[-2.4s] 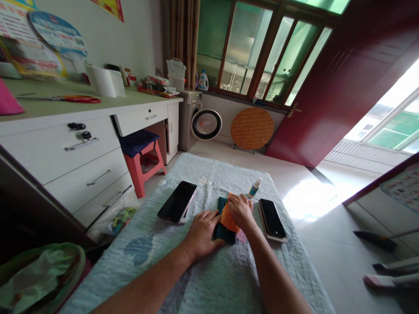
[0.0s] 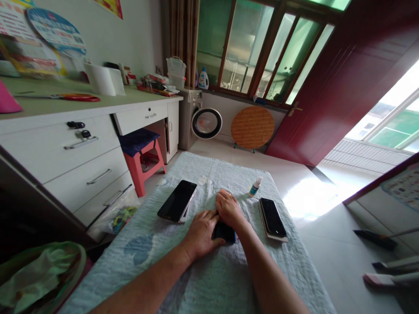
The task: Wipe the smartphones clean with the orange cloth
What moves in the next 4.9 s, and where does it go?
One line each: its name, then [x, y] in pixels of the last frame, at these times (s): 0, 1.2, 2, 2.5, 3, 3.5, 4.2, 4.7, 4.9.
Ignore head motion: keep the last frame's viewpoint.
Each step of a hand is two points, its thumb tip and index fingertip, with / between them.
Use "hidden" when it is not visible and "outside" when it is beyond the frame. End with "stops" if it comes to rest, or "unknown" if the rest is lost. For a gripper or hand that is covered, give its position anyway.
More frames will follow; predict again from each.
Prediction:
orange cloth: hidden [228, 211] [224, 206] [228, 210] [230, 212] [234, 221] [232, 208] [227, 214] [225, 215]
teal-backed smartphone: [225, 227] [224, 221] [225, 224] [225, 222] [224, 221] [225, 219] [224, 219] [225, 217] [226, 215]
left hand: [228, 244]/[225, 219] [224, 242]/[225, 216] [224, 243]/[226, 217] [224, 242]/[224, 217] [224, 242]/[223, 217] [228, 243]/[223, 217] [223, 241]/[223, 216] [225, 239]/[224, 213] [226, 239]/[223, 209]
right hand: [218, 202]/[216, 203] [229, 201]/[227, 200] [223, 199]/[221, 198] [229, 202]/[227, 201] [231, 202]/[230, 203] [238, 208]/[233, 211] [228, 216]/[230, 203] [223, 236]/[220, 214] [218, 239]/[212, 227]

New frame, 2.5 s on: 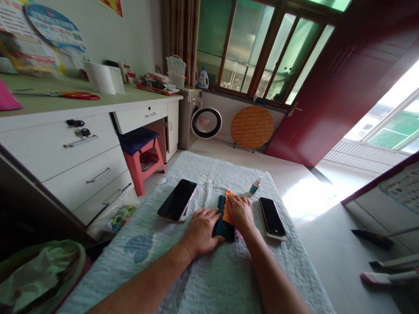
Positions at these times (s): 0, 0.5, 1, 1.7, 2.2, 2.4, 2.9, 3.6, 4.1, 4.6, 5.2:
orange cloth: [228, 208] [229, 210] [234, 220] [232, 207] [227, 213] [225, 214] [223, 218] [224, 212] [221, 225] [225, 219] [225, 218]
left hand: [223, 240]/[223, 216] [223, 241]/[223, 215] [227, 242]/[223, 216] [223, 239]/[223, 215] [224, 238]/[223, 212] [225, 237]/[222, 208] [225, 239]/[222, 210] [219, 234]/[221, 206] [222, 238]/[222, 209] [226, 241]/[221, 212] [226, 238]/[222, 213]
right hand: [228, 201]/[227, 200] [231, 201]/[230, 202] [237, 207]/[233, 210] [228, 215]/[229, 202] [222, 234]/[219, 213] [218, 237]/[212, 226] [219, 234]/[208, 231] [216, 233]/[208, 223] [221, 237]/[218, 248] [224, 226]/[220, 233] [221, 231]/[220, 239]

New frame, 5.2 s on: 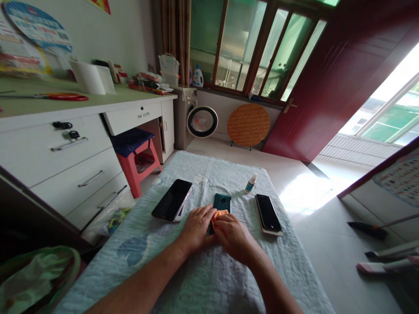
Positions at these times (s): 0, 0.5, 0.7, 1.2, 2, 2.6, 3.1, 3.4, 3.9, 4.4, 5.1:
orange cloth: [220, 216] [219, 225] [218, 224] [215, 223] [223, 208] [228, 218] [229, 239] [230, 243] [218, 233] [219, 233] [237, 240]
left hand: [222, 236]/[218, 212] [222, 238]/[218, 213] [222, 236]/[217, 213] [218, 235]/[217, 213] [221, 239]/[219, 212] [222, 238]/[219, 212] [223, 237]/[219, 212] [223, 237]/[218, 212] [209, 223]/[218, 212] [209, 225]/[218, 212] [222, 240]/[218, 212]
right hand: [216, 229]/[216, 237] [219, 235]/[217, 237] [219, 235]/[215, 235] [217, 233]/[211, 230] [223, 215]/[216, 215] [227, 217]/[227, 218] [227, 226]/[229, 231] [227, 233]/[229, 236] [218, 232]/[221, 233] [221, 232]/[222, 233] [236, 227]/[235, 231]

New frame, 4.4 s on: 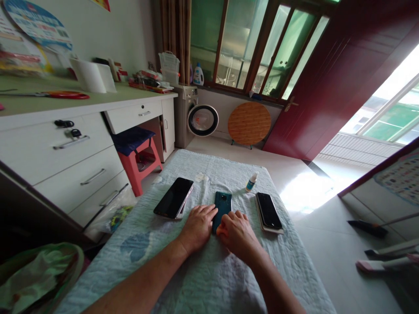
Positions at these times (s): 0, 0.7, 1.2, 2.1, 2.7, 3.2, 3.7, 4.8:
orange cloth: [221, 230] [238, 237] [245, 222] [250, 222] stops
teal-backed smartphone: [222, 212] [223, 213] [223, 214] [223, 214] [222, 214] [220, 208] [218, 207] [268, 198]
left hand: [211, 222]/[219, 210] [223, 237]/[219, 210] [223, 235]/[219, 211] [223, 233]/[219, 213] [225, 236]/[221, 212] [219, 228]/[219, 209] [218, 224]/[225, 209] [222, 227]/[228, 207]
right hand: [222, 230]/[223, 230] [237, 225]/[236, 228] [248, 208]/[242, 206] [237, 214]/[234, 213] [230, 216]/[230, 208] [222, 212]/[222, 201] [218, 216]/[220, 197] [262, 206]/[270, 192]

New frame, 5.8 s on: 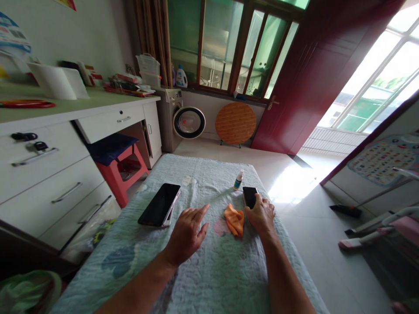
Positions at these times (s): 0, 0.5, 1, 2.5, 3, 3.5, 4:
orange cloth: [234, 220] [234, 220] [228, 214] [224, 217] [221, 217] [211, 212] [209, 208]
black smartphone: [160, 204] [160, 204] [165, 200] [199, 210] [198, 215] [202, 228] [206, 220]
left hand: [206, 222]/[212, 205] [182, 201]/[172, 186] [173, 202]/[161, 188] [200, 219]/[196, 200] [204, 224]/[195, 205] [199, 259]/[204, 213] [208, 241]/[207, 212]
right hand: [249, 207]/[257, 195] [236, 204]/[233, 196] [230, 218]/[230, 205] [223, 213]/[226, 214] [218, 213]/[221, 210] [215, 218]/[211, 211] [212, 214]/[207, 212]

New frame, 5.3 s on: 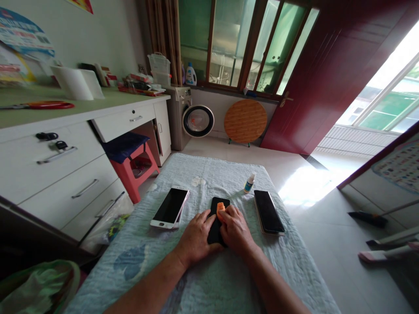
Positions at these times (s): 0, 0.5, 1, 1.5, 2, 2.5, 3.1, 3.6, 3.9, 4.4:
orange cloth: [221, 209] [226, 205] [222, 217] [228, 206] [223, 197] [224, 197] [220, 196] [213, 212] [218, 216] [216, 206]
left hand: [222, 249]/[217, 216] [221, 248]/[216, 215] [225, 248]/[216, 214] [221, 248]/[217, 215] [223, 248]/[217, 216] [224, 248]/[217, 216] [223, 248]/[218, 216] [223, 247]/[215, 205] [222, 247]/[217, 212] [222, 245]/[216, 206]
right hand: [226, 225]/[218, 221] [230, 215]/[223, 210] [227, 229]/[221, 229] [232, 215]/[224, 210] [225, 202]/[220, 202] [227, 201]/[222, 201] [222, 202]/[218, 201] [217, 216]/[210, 221] [222, 217]/[215, 222] [217, 210]/[213, 212]

